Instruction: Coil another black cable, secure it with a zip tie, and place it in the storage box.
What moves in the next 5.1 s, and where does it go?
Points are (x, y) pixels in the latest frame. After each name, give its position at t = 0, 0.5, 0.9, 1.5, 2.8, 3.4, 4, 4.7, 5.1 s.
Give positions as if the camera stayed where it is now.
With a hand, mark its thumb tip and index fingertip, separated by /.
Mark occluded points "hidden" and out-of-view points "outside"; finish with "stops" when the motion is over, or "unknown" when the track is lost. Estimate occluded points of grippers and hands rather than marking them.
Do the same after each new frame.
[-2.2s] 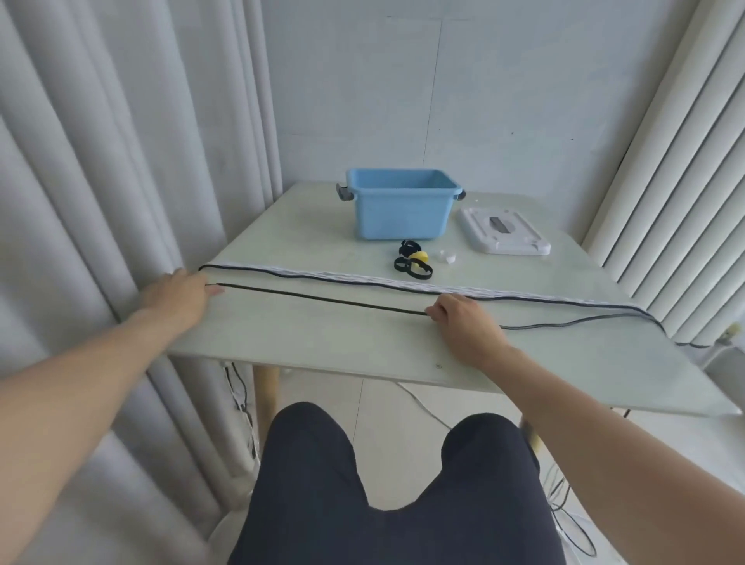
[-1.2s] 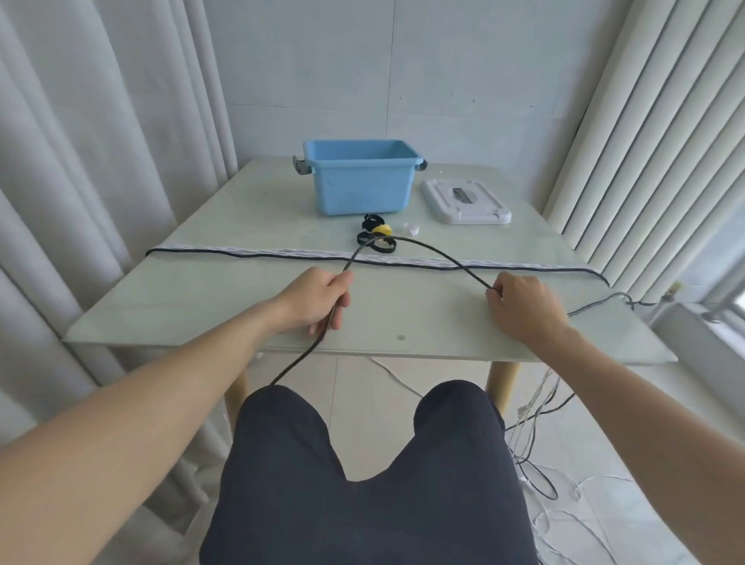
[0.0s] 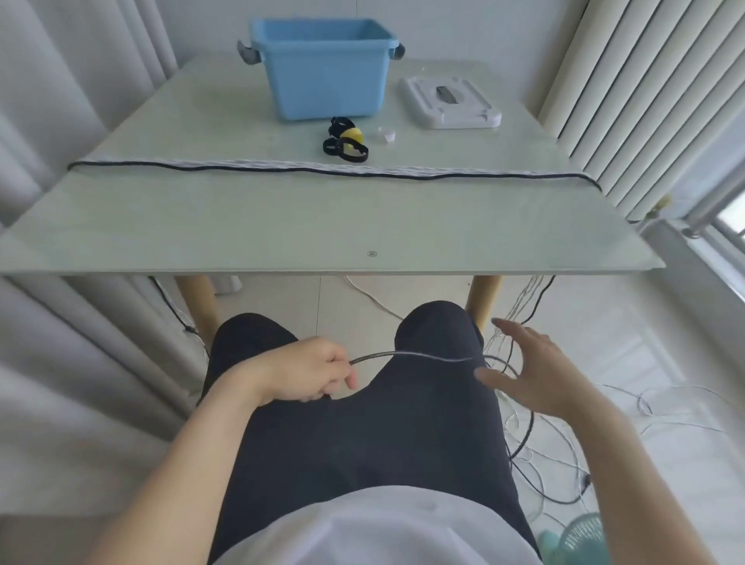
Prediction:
black USB cable: (425, 355) (443, 308) (390, 355) (384, 283) (341, 385) (364, 365) (389, 360) (339, 325) (334, 333)
left hand: (345, 367)/(351, 389) (335, 358)/(328, 390) (370, 345)/(365, 376) (282, 307)/(273, 350) (331, 317)/(342, 321) (370, 332)/(384, 381) (360, 325)/(392, 325) (304, 317)/(319, 321) (305, 326)/(309, 325)
right hand: (477, 371)/(485, 332) (526, 295)/(518, 306) (368, 371)/(365, 356) (471, 282)/(463, 293) (365, 409)/(352, 417) (381, 342)/(382, 341) (395, 320)/(385, 336) (396, 334)/(398, 346) (400, 323)/(403, 354)

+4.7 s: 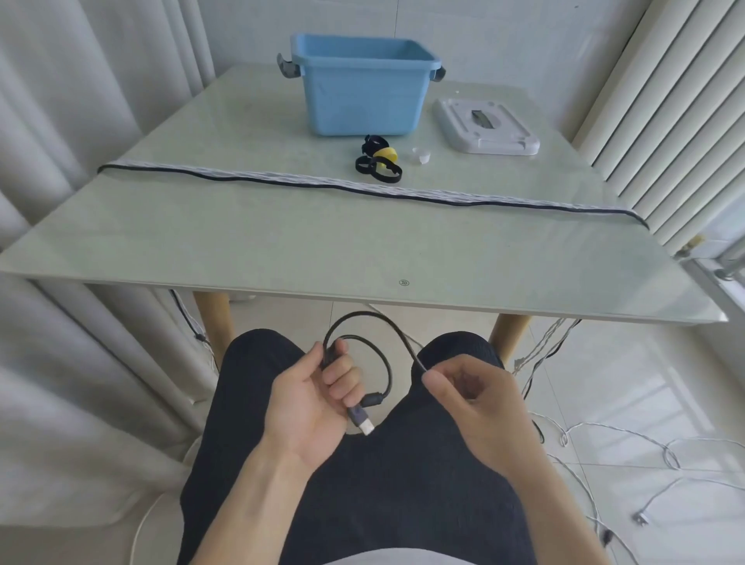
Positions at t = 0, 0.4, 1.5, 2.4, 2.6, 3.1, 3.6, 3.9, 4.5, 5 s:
black USB cable: (363, 355) (358, 364) (343, 406) (376, 419) (374, 425) (323, 361) (302, 372) (341, 388) (362, 400) (373, 389)
left hand: (326, 343)/(342, 349) (326, 354)/(332, 354) (335, 365)/(353, 357) (368, 367)/(390, 403) (370, 371)/(356, 408) (279, 337)/(270, 369) (291, 338)/(298, 340) (350, 389)/(359, 411) (353, 358)/(339, 394) (361, 349)/(348, 378)
right hand: (425, 371)/(427, 386) (430, 359)/(430, 394) (379, 416)/(374, 427) (393, 360)/(393, 421) (389, 365)/(391, 421) (420, 380)/(416, 400) (329, 461)/(330, 485) (384, 372)/(377, 407) (386, 356)/(377, 382) (406, 348)/(394, 370)

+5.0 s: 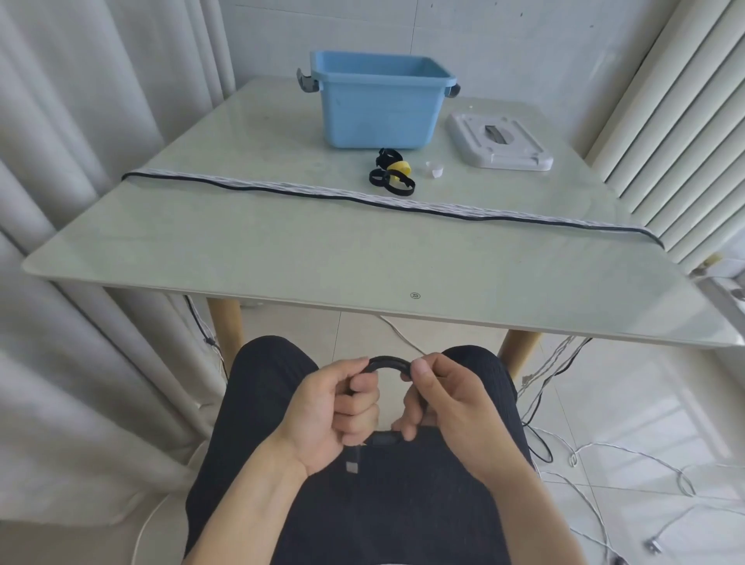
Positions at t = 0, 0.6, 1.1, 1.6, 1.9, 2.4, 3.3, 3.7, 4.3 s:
black USB cable: (382, 402) (435, 279) (365, 214) (373, 180) (359, 140) (353, 108) (391, 62) (403, 67) (333, 57)
left hand: (371, 361)/(357, 390) (396, 220)/(365, 262) (336, 175)/(329, 192) (340, 154)/(331, 169) (319, 124)/(317, 129) (347, 81)/(356, 93) (380, 21)/(362, 36) (385, 25)/(385, 39) (296, 51)/(300, 42)
right hand: (415, 362)/(403, 384) (479, 274)/(477, 263) (639, 219)/(704, 232) (465, 211)/(485, 202) (416, 158)/(413, 180) (381, 146)/(389, 161) (404, 24)/(397, 50) (419, 9)/(402, 43) (373, 62)/(367, 95)

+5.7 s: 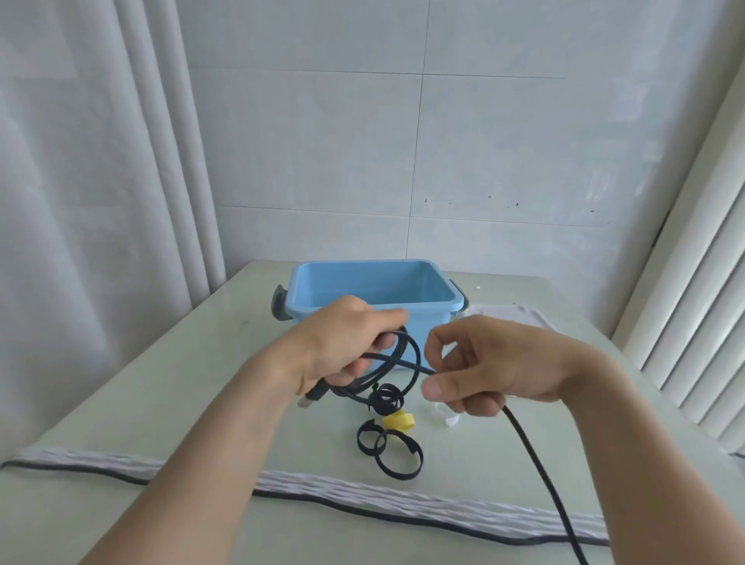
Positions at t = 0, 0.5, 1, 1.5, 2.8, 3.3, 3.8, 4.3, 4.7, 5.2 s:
black USB cable: (378, 363) (381, 368) (361, 285) (369, 306) (344, 271) (379, 351) (385, 330) (393, 324) (375, 332) (306, 285)
left hand: (408, 315)/(379, 341) (416, 307)/(388, 352) (320, 234)/(324, 267) (338, 255)/(343, 287) (368, 276)/(362, 293) (398, 287)/(369, 336) (381, 285)/(392, 310) (377, 265)/(415, 296) (357, 280)/(359, 303) (265, 268)/(268, 266)
right hand: (415, 398)/(441, 375) (430, 299)/(437, 320) (441, 314)/(425, 345) (449, 295)/(444, 309) (366, 343)/(352, 353) (390, 307)/(405, 312) (408, 277)/(398, 299) (420, 268)/(409, 292) (395, 282)/(379, 311) (416, 338)/(407, 349)

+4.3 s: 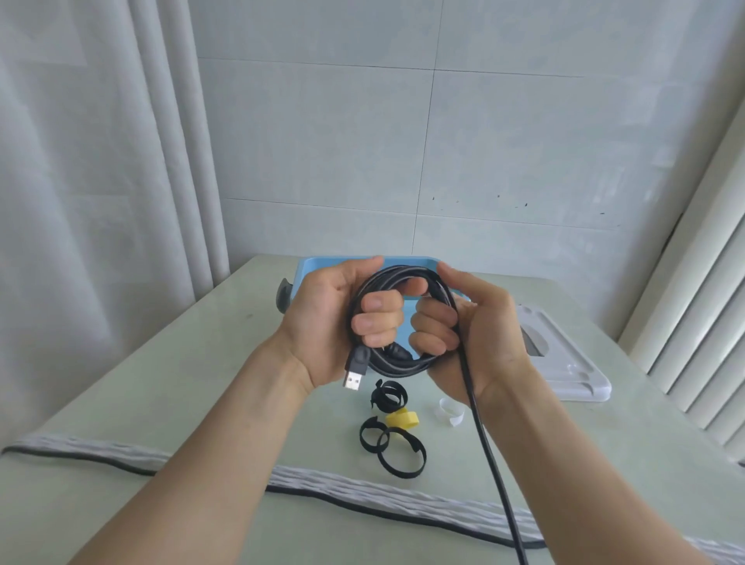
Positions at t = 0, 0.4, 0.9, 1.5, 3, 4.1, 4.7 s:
black USB cable: (402, 320) (383, 328) (314, 279) (316, 260) (392, 306) (297, 266) (391, 308)
left hand: (387, 260)/(426, 292) (365, 275)/(368, 298) (272, 261)/(275, 258) (286, 206)/(311, 225) (371, 250)/(370, 280) (260, 230)/(272, 236) (392, 271)/(373, 320)
right hand: (430, 264)/(418, 288) (405, 278)/(387, 307) (424, 335)/(414, 346) (397, 330)/(386, 355) (439, 251)/(424, 294) (385, 378)/(369, 366) (376, 312)/(400, 298)

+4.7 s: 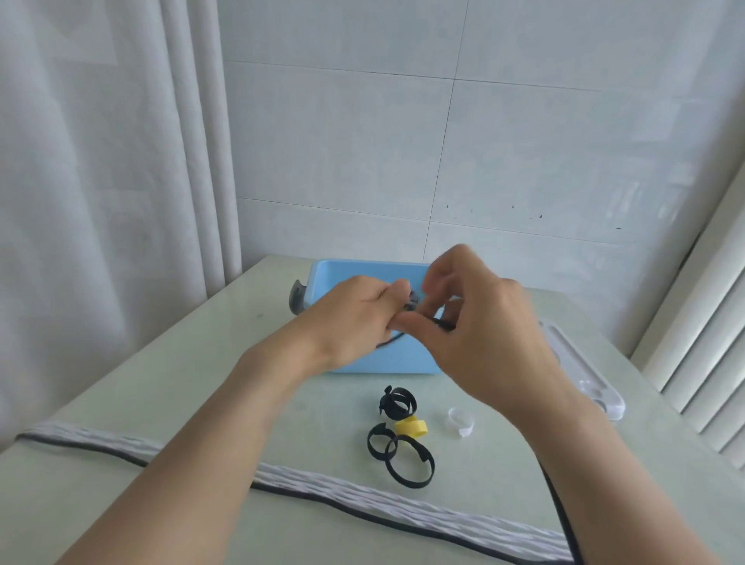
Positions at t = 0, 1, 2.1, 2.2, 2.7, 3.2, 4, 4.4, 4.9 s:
black USB cable: (407, 315) (359, 269) (308, 234) (341, 248) (426, 334) (384, 282) (366, 285) (392, 343) (403, 377)
left hand: (409, 278)/(388, 326) (318, 215)/(328, 243) (347, 240)/(340, 240) (376, 261)/(367, 262) (435, 271)/(420, 337) (349, 220)/(351, 264) (390, 248)/(399, 286) (415, 260)/(419, 359) (432, 287)/(429, 350)
right hand: (392, 318)/(418, 306) (455, 315)/(454, 308) (375, 354)/(422, 382) (388, 335)/(435, 367) (431, 276)/(465, 292) (456, 286)/(446, 296) (380, 338)/(384, 353) (407, 288)/(415, 310) (420, 279)/(415, 328)

